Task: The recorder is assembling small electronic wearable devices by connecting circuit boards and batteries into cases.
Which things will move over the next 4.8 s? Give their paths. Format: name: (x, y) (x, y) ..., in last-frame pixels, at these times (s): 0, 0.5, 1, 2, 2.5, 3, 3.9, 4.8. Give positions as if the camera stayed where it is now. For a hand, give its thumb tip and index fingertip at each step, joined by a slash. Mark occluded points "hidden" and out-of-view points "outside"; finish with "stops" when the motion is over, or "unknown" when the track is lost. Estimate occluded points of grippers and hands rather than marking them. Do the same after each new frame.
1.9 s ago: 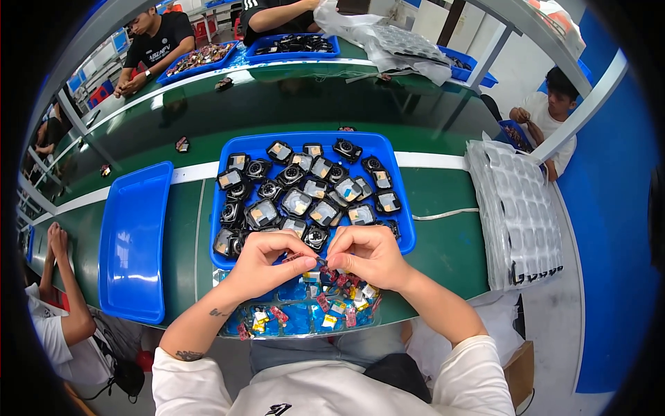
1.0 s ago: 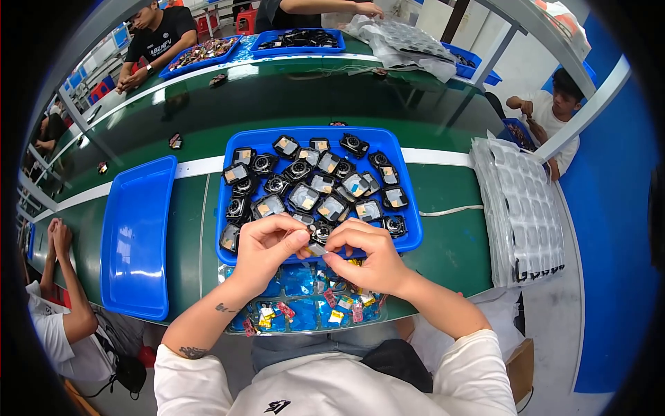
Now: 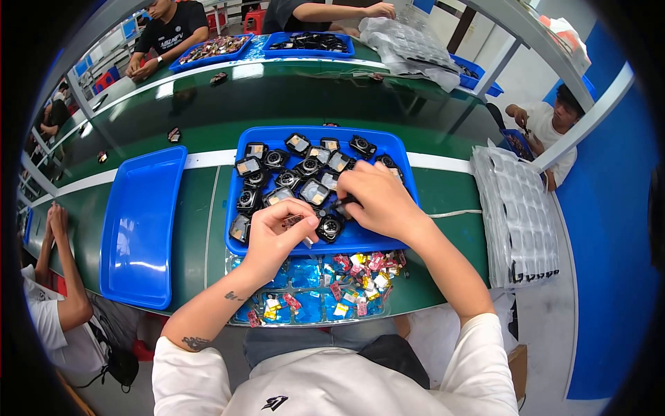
red circuit board with battery: (299, 227) (289, 218) (289, 215) (313, 204) (316, 206) (365, 137) (386, 134) (386, 134)
black watch case: (346, 206) (315, 202) (318, 199) (322, 198) (321, 198) (367, 132) (386, 135) (386, 135)
left hand: (314, 222)/(315, 221) (307, 217)/(309, 213) (306, 217)/(309, 211) (310, 217)/(313, 214) (311, 215)/(306, 206) (309, 212)/(313, 205) (319, 222)/(326, 217) (331, 253)/(328, 241)
right hand: (344, 209)/(343, 196) (322, 210)/(312, 190) (317, 206)/(314, 193) (323, 208)/(332, 195) (321, 205)/(324, 191) (373, 127)/(373, 126) (357, 283)/(356, 272) (354, 256)/(355, 247)

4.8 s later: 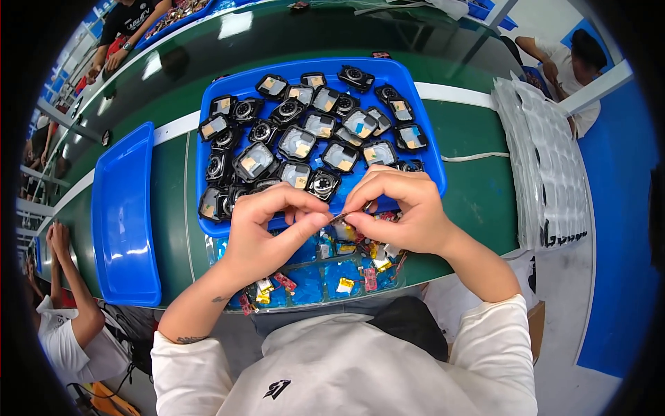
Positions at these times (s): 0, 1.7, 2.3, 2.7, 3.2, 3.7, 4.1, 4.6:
red circuit board with battery: (339, 219) (341, 209) (322, 220) (307, 219) (305, 219) (302, 211) (286, 201) (282, 195)
left hand: (324, 221)/(318, 206) (331, 235)/(323, 212) (329, 226)/(325, 213) (327, 226)/(325, 217) (326, 224)/(328, 217) (319, 217)/(320, 213) (294, 188)/(302, 187) (294, 185)/(298, 187)
right hand: (354, 222)/(353, 211) (360, 211)/(363, 202) (355, 216)/(346, 202) (352, 223)/(342, 211) (353, 225)/(346, 208) (357, 214)/(359, 203) (347, 200)/(341, 186) (337, 165)/(346, 153)

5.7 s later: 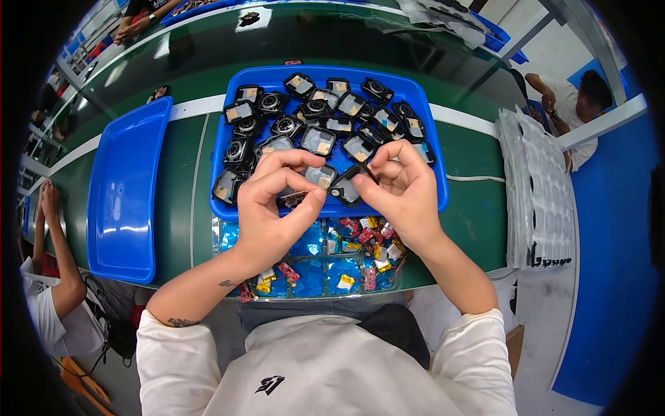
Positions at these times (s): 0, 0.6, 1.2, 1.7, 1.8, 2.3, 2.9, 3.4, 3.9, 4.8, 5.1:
red circuit board with battery: (294, 198) (298, 204) (328, 197) (342, 193) (342, 191) (333, 187) (334, 190) (387, 54) (386, 58) (382, 65) (382, 65)
black watch case: (351, 185) (333, 193) (351, 190) (357, 187) (356, 186) (341, 180) (342, 185) (389, 50) (387, 55) (382, 67) (382, 67)
left hand: (320, 195)/(318, 194) (320, 195)/(316, 195) (331, 199)/(333, 182) (334, 199)/(331, 191) (334, 198)/(329, 190) (331, 192)/(325, 185) (331, 194)/(318, 189) (317, 167)/(312, 182) (265, 139)/(300, 176) (332, 205)/(332, 190) (325, 211)/(336, 196)
right hand: (359, 178)/(357, 145) (336, 202)/(339, 176) (359, 180)/(362, 163) (353, 191)/(352, 172) (352, 193)/(353, 172) (351, 189)/(350, 166) (348, 194)/(344, 168) (398, 53)/(398, 52) (383, 85)/(386, 79) (357, 210)/(351, 200) (358, 205)/(363, 202)

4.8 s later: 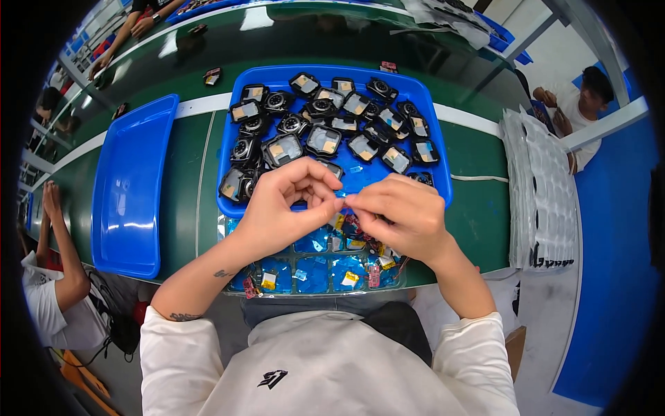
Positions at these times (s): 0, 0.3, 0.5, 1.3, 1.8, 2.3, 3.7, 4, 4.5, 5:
red circuit board with battery: (344, 206) (345, 205) (364, 191) (350, 207) (328, 214) (316, 195) (321, 204) (319, 202) (351, 187) (353, 190)
black watch case: (396, 159) (396, 159) (396, 159) (396, 159) (396, 159) (396, 159) (345, 194) (345, 193) (366, 183) (362, 187)
left hand: (339, 201)/(338, 187) (331, 208)/(343, 193) (337, 210)/(354, 201) (335, 212)/(338, 206) (341, 221)/(343, 214) (316, 185)/(323, 185) (335, 199)/(333, 200) (336, 198)/(334, 198) (340, 199)/(337, 190) (340, 200)/(339, 196)
right hand: (363, 207)/(357, 197) (364, 202)/(369, 199) (377, 183)/(373, 180) (357, 207)/(358, 198) (364, 215)/(361, 220) (362, 223)/(352, 211) (350, 207)/(342, 178) (350, 202)/(343, 181) (370, 180)/(366, 165) (361, 192)/(364, 173)

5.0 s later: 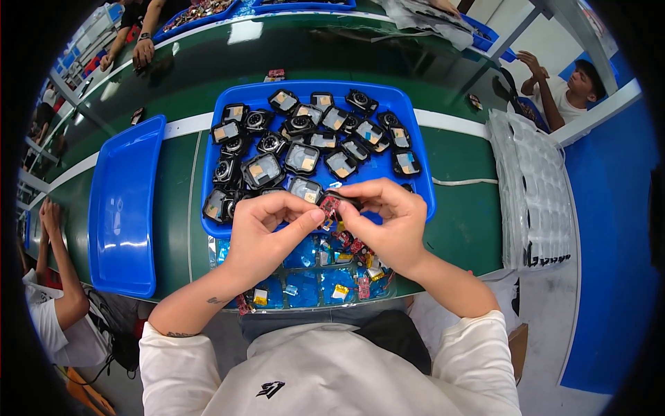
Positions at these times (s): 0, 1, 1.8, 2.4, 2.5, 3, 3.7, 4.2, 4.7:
red circuit board with battery: (329, 207) (380, 66) (325, 78) stops
black watch case: (341, 203) (383, 63) (325, 79) stops
red circuit board with battery: (243, 304) (243, 304) (243, 304) (279, 252) (290, 235) (324, 213) (326, 224) (317, 218) (311, 222)
left hand: (319, 217)/(318, 213) (323, 207)/(324, 199) (291, 163)/(299, 189) (310, 189)/(315, 203) (313, 193)/(317, 202) (324, 223)/(320, 215) (318, 221)/(324, 212) (315, 227)/(324, 205) (316, 227)/(316, 216)
right hand: (340, 207)/(342, 189) (386, 60)/(386, 61) (311, 219)/(309, 210) (299, 256)/(298, 252) (308, 246)/(307, 239) (346, 221)/(340, 211) (348, 224)/(347, 220) (353, 226)/(363, 210) (343, 227)/(348, 216)

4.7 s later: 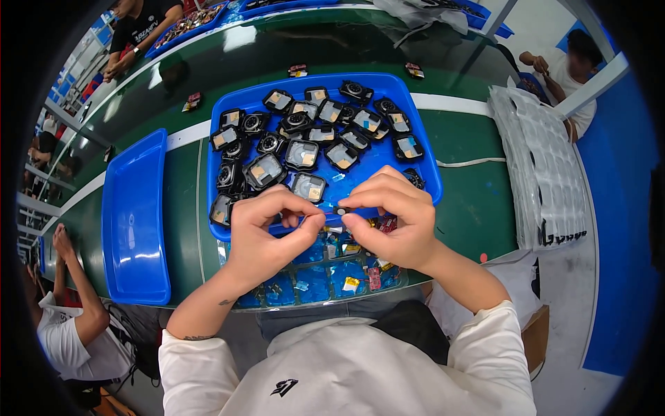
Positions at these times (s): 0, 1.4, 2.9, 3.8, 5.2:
red circuit board with battery: (312, 216) (320, 213) (288, 208) (308, 217) (366, 127)
black watch case: (342, 155) (342, 155) (361, 166) (335, 205) (367, 123)
left hand: (319, 221)/(318, 210) (347, 220)/(349, 218) (317, 206)/(321, 204) (326, 214)/(322, 210) (326, 205)/(316, 196)
right hand: (346, 219)/(349, 207) (371, 208)/(372, 211) (368, 159)/(362, 141) (344, 205)/(327, 190) (379, 114)/(378, 108)

